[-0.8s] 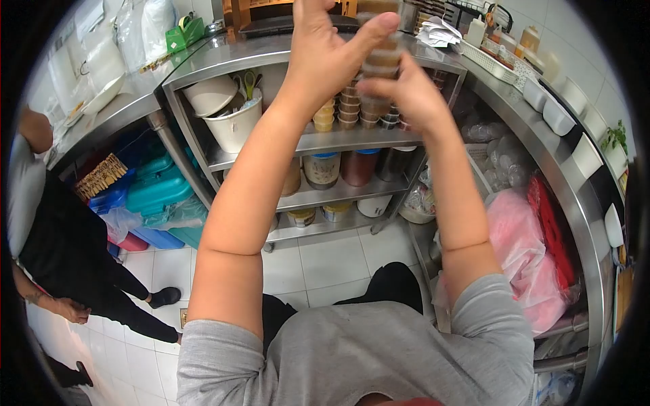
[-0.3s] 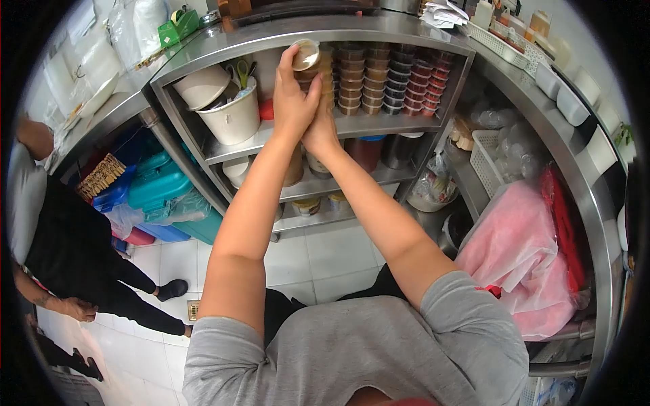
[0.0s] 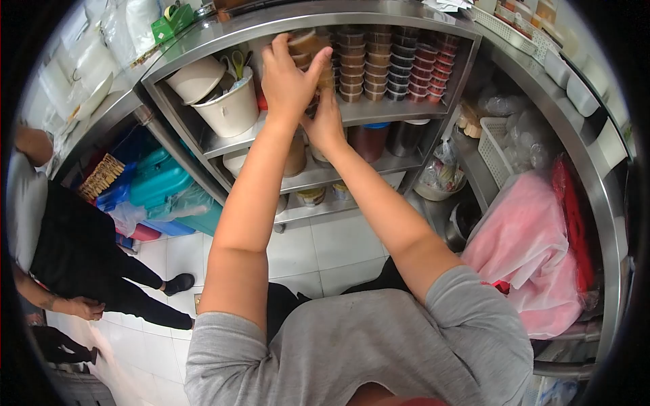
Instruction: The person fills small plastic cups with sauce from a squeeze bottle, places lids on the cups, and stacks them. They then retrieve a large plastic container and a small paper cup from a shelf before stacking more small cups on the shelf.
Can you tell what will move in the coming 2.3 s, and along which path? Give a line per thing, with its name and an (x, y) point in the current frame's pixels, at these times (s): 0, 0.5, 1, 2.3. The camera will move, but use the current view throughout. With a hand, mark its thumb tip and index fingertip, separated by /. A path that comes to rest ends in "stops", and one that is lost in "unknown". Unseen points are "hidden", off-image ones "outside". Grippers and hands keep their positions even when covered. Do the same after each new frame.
stack of small lidded cups of brown sauce: (307, 65) (321, 68) outside hidden
left hand: (327, 51)/(288, 37) (308, 37)/(282, 32) (298, 51)/(286, 41) unknown
right hand: (294, 111)/(316, 90) (297, 101)/(316, 97) (309, 105)/(324, 104) unknown

